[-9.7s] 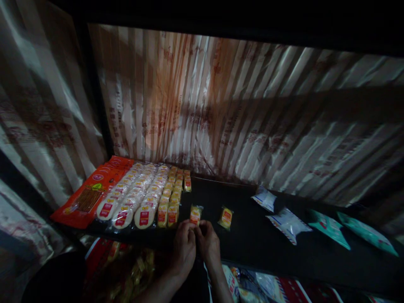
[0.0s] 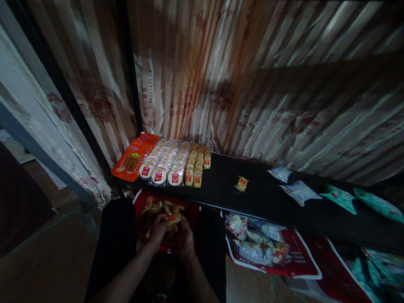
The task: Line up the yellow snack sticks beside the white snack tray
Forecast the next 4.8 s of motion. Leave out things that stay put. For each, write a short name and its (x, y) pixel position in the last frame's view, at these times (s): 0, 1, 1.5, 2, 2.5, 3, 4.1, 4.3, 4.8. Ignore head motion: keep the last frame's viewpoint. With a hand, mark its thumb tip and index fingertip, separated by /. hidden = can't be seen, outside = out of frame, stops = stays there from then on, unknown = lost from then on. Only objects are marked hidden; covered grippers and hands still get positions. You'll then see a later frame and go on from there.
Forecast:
yellow snack packet with red label: (174, 219) (174, 221) (174, 217) (179, 214) (185, 214) (194, 214) (213, 200) (213, 195) (212, 188)
left hand: (170, 219)/(168, 216) (173, 227)/(171, 226) (176, 225)/(173, 224) (178, 222)/(174, 220) (181, 223)/(179, 215) (185, 226)/(189, 215) (203, 209)/(209, 203) (204, 204)/(210, 198) (205, 199)/(210, 190)
right hand: (180, 220)/(180, 215) (177, 222)/(177, 223) (178, 222)/(178, 223) (181, 223)/(179, 221) (186, 221)/(183, 218) (195, 219)/(191, 214) (215, 206)/(213, 202) (216, 201)/(214, 197) (214, 195)/(213, 191)

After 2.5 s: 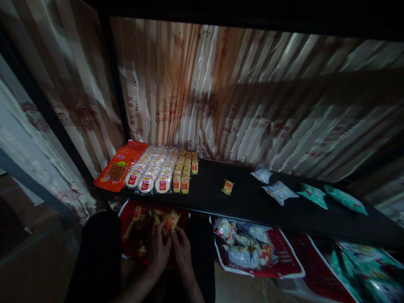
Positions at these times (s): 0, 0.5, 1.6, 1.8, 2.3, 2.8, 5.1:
yellow snack packet with red label: (172, 222) (181, 222) (201, 205) (200, 200) (199, 192) (201, 186) (197, 170)
left hand: (168, 233)/(166, 225) (172, 235)/(176, 224) (190, 215)/(196, 209) (191, 211)/(197, 204) (192, 205)/(197, 196) (197, 199)/(199, 191) (210, 175)/(206, 173)
right hand: (173, 230)/(170, 227) (182, 227)/(179, 222) (201, 212)/(200, 208) (202, 207)/(201, 203) (201, 200)/(200, 196) (202, 194)/(201, 191) (199, 177)/(198, 174)

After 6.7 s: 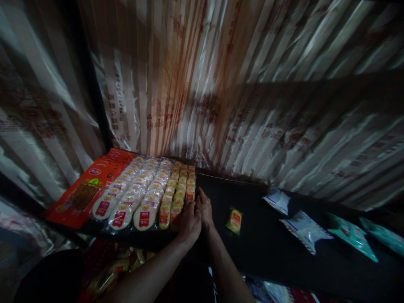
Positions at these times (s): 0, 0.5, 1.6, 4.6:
left hand: (197, 211)/(199, 203) (197, 211)/(197, 202) (187, 268)/(196, 266) (128, 287)/(134, 282)
right hand: (198, 197)/(198, 189) (198, 198)/(196, 189) (194, 246)/(192, 237) (137, 291)/(130, 291)

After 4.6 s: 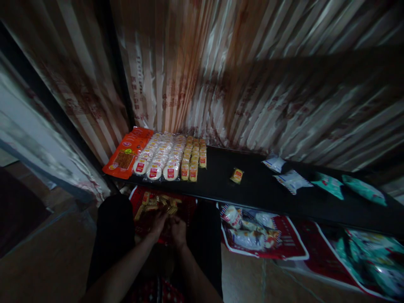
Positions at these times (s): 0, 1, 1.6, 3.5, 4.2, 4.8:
left hand: (165, 214)/(168, 213) (164, 217)/(166, 220) (165, 217)/(165, 217) (167, 219)/(169, 221) (170, 221)/(172, 217) (171, 221)/(176, 216)
right hand: (172, 215)/(166, 217) (173, 216)/(172, 214) (175, 216)/(176, 215) (171, 217)/(171, 215) (176, 215)/(173, 213) (181, 216)/(180, 210)

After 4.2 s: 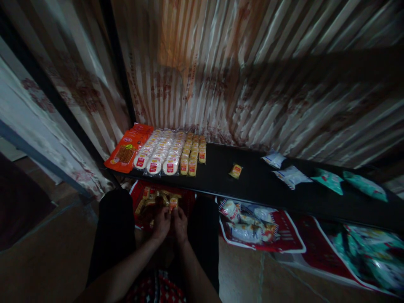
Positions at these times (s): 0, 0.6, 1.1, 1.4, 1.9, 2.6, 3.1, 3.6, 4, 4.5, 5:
yellow snack packet with red label: (173, 204) (179, 203) (188, 202) (199, 198) (208, 183) (208, 172) (207, 167) (206, 162) (205, 160) stops
left hand: (169, 214)/(172, 210) (171, 213)/(175, 208) (179, 211)/(183, 208) (191, 206)/(194, 202) (200, 190)/(206, 187) (203, 180)/(206, 174) (207, 177)/(207, 172) (208, 175)/(208, 168) (208, 173)/(207, 166) (210, 172)/(208, 166) (212, 171)/(209, 165)
right hand: (175, 208)/(173, 206) (180, 208)/(180, 204) (187, 209)/(189, 204) (198, 206)/(200, 200) (208, 190)/(210, 184) (209, 178)/(209, 175) (211, 174)/(209, 169) (210, 169)/(208, 165) stops

